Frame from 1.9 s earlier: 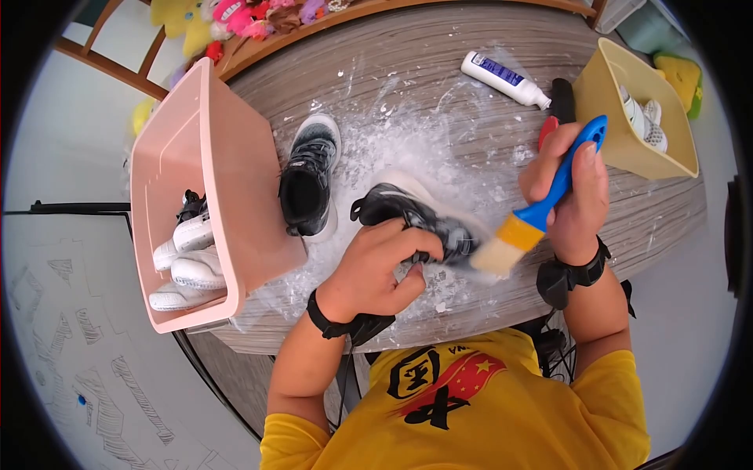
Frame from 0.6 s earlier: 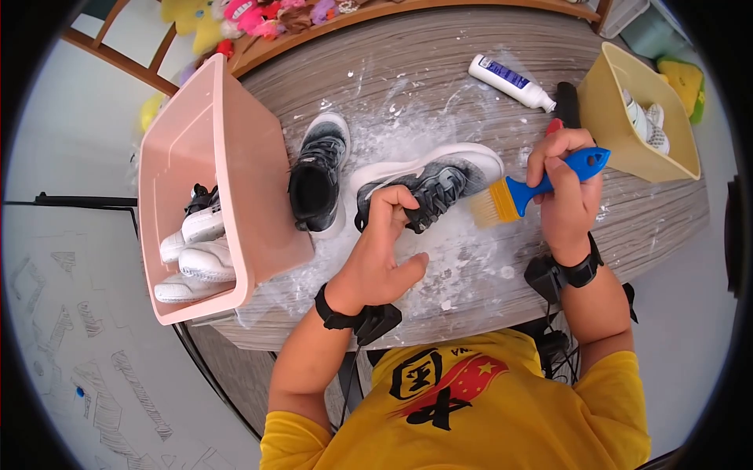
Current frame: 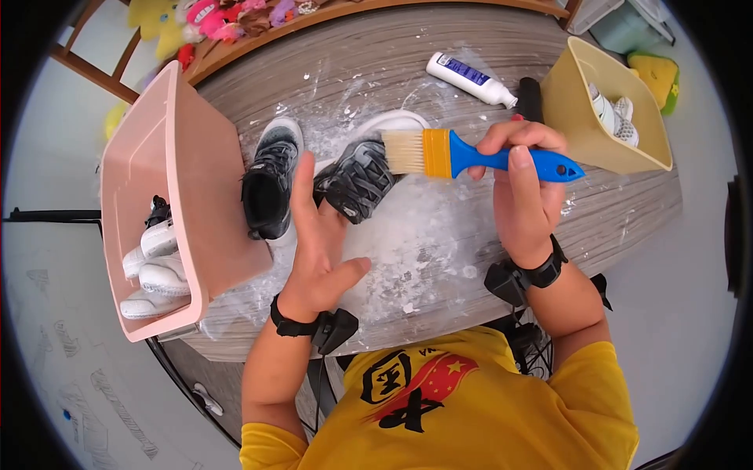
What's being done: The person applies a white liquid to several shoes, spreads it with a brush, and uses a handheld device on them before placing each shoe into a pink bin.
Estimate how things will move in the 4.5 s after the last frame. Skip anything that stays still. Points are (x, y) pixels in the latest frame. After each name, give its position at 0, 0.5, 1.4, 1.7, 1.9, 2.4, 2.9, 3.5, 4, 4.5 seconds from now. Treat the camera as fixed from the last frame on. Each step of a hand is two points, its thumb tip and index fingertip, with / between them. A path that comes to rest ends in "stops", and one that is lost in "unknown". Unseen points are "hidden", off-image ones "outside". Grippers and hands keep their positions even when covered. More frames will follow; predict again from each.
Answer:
black and gray sneaker with white sole: (365, 170) (357, 164) (335, 183) (333, 186) (336, 183) (338, 180) (340, 179) (342, 177) (347, 173) (349, 171)
paintbrush with blue handle: (471, 157) (461, 151) (436, 175) (441, 175) (464, 163) (468, 164) (454, 188) (434, 175) (454, 146) (420, 191)
left hand: (365, 263)/(310, 152) (350, 262)/(332, 145) (348, 261)/(331, 154) (350, 259)/(331, 155) (352, 257)/(335, 154) (345, 260)/(333, 151) unknown
right hand: (517, 152)/(519, 137) (497, 179)/(502, 162) (481, 189)/(468, 181) (485, 188)/(474, 175) (517, 174)/(502, 162) (522, 175)/(509, 160) (512, 189)/(495, 176) (484, 186)/(472, 177) (498, 183)/(492, 167) (462, 218)/(454, 211)

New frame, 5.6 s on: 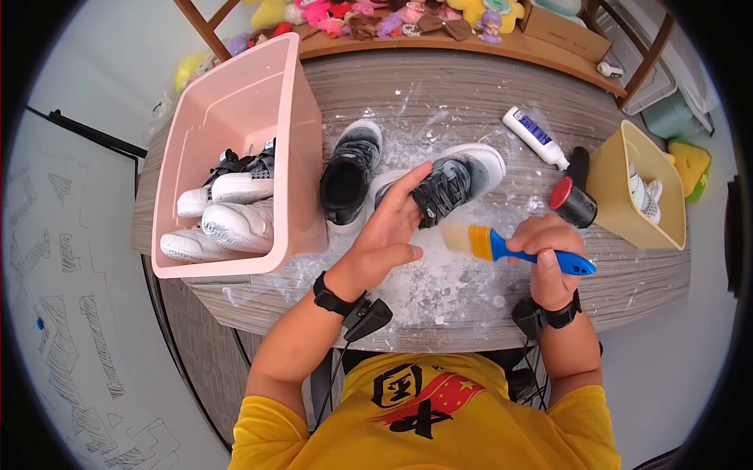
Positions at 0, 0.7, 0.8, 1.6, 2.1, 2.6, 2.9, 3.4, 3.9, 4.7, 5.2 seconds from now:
black and gray sneaker with white sole: (447, 183) (446, 184) (447, 184) (444, 183) (442, 175) (436, 171) (433, 168) (429, 162) (424, 162) (389, 219) (440, 286)
paintbrush with blue handle: (504, 247) (491, 255) (496, 250) (489, 231) (492, 243) (532, 189) (492, 207) (474, 232) (467, 247) (473, 242) (506, 208)
left hand: (417, 259)/(432, 163) (416, 258)/(432, 163) (416, 258)/(432, 163) (414, 258)/(429, 162) (389, 237)/(415, 156) (373, 218)/(407, 154) (368, 213)/(403, 151) (358, 205)/(397, 149) (351, 195)/(392, 152) (355, 188)/(393, 170) (403, 280)/(407, 283)
right hand: (541, 252)/(530, 252) (523, 259)/(514, 258) (530, 258)/(520, 255) (517, 257)/(511, 252) (524, 263)/(515, 260) (554, 233)/(549, 220) (514, 241)/(511, 235) (491, 267)/(494, 262) (487, 277)/(487, 277) (488, 244)/(486, 238) (539, 196)/(538, 186)

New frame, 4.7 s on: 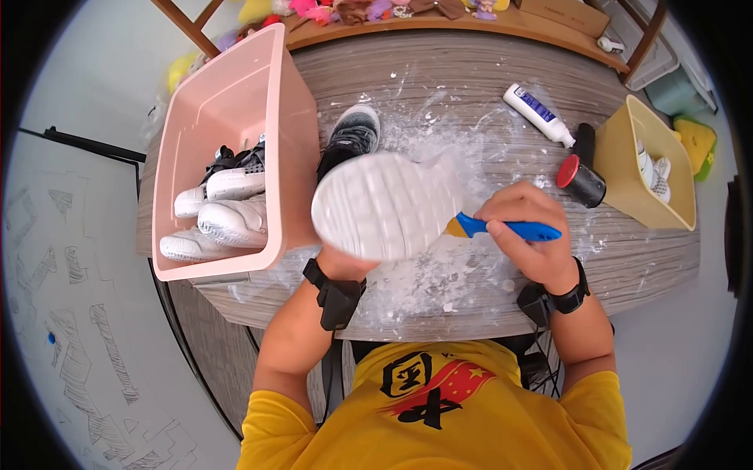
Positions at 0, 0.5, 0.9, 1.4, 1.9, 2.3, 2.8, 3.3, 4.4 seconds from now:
black and gray sneaker with white sole: (388, 206) (444, 273) (449, 269) (464, 268) (465, 171) (441, 158) (436, 156) (429, 150) (424, 156)
paintbrush with blue handle: (478, 226) (511, 188) (504, 209) (517, 234) (511, 204) (522, 203) (522, 163) (497, 185) (504, 182)
left hand: (351, 176)/(389, 155) (406, 268)/(410, 272) (417, 264)/(437, 271) (423, 273)/(451, 266) (427, 269)/(418, 148) (364, 216)/(374, 123) (367, 216)/(394, 126) (352, 200)/(399, 132) (357, 185)/(392, 141)
right hand: (494, 227)/(491, 221) (545, 175)/(543, 164) (546, 207)/(548, 187) (561, 232)/(556, 210) (552, 222)/(556, 211) (554, 220)/(554, 213) (542, 213)/(532, 206) (527, 220)/(513, 221) (517, 227)/(521, 212)

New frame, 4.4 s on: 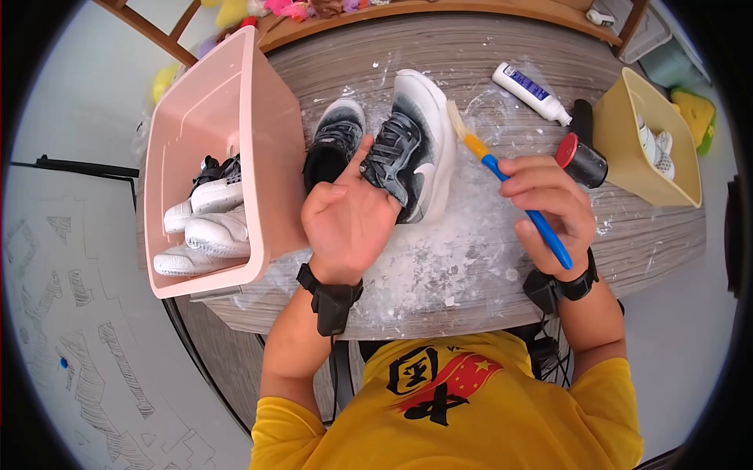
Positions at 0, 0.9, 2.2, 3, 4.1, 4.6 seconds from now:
black and gray sneaker with white sole: (409, 147) (397, 144) (384, 140) (434, 261) (450, 264) (445, 271)
paintbrush with blue handle: (497, 169) (475, 188) (492, 237) (511, 195) (496, 175) (507, 187)
left hand: (339, 185)/(374, 134) (349, 184)/(366, 134) (360, 181)/(371, 134) (396, 250)/(418, 158) (408, 267)/(448, 170) (411, 275)/(457, 264)
right hand: (514, 217)/(517, 201) (490, 273)/(489, 232) (496, 249)/(506, 250) (541, 177)/(542, 162) (518, 169)/(517, 146) (554, 162)/(539, 153)

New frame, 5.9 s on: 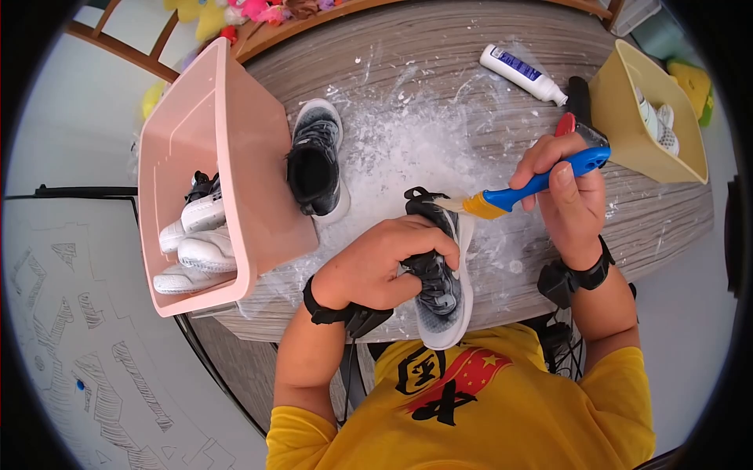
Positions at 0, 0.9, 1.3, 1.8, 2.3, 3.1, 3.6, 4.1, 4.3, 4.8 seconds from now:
black and gray sneaker with white sole: (439, 273) (438, 273) (440, 266) (442, 267) (443, 266) (444, 266) (447, 256) (451, 172) (435, 135) (398, 134)
paintbrush with blue handle: (508, 197) (516, 245) (510, 251) (509, 191) (484, 188) (512, 226) (521, 248) (503, 168) (479, 191) (488, 240)
left hand: (408, 278)/(450, 264) (405, 279)/(449, 272) (411, 276)/(454, 242) (403, 274)/(419, 158) (403, 273)/(417, 156) (406, 273)/(423, 158) (409, 272)/(427, 159) (413, 278)/(391, 134) (405, 271)/(360, 126) (316, 214)/(355, 126)
right hand: (562, 169)/(539, 168) (542, 191)/(528, 199) (543, 198)/(522, 204) (548, 163)/(530, 153) (517, 201)/(507, 185) (579, 200)/(545, 199) (586, 193)/(546, 206) (551, 218)/(550, 190) (503, 239)/(512, 224) (511, 258)/(519, 252)

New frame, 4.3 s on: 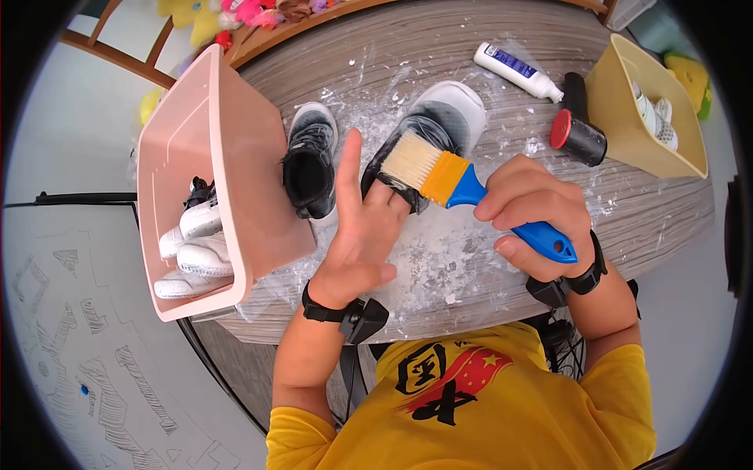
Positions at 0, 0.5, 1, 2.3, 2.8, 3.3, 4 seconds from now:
black and gray sneaker with white sole: (428, 136) (392, 136) (399, 139) (427, 265) (426, 241) (408, 236) (408, 236)
paintbrush with blue handle: (472, 192) (483, 240) (471, 186) (522, 155) (495, 175) (488, 204) (488, 204)
left hand: (398, 274)/(352, 130) (309, 218)/(348, 129) (327, 202)/(368, 137) (389, 271)/(410, 231) (384, 298)/(371, 258) unknown
right hand: (496, 240)/(504, 225) (505, 259)/(512, 253) (504, 218)/(503, 202) (548, 109)/(536, 93) (462, 142)/(454, 119) unknown

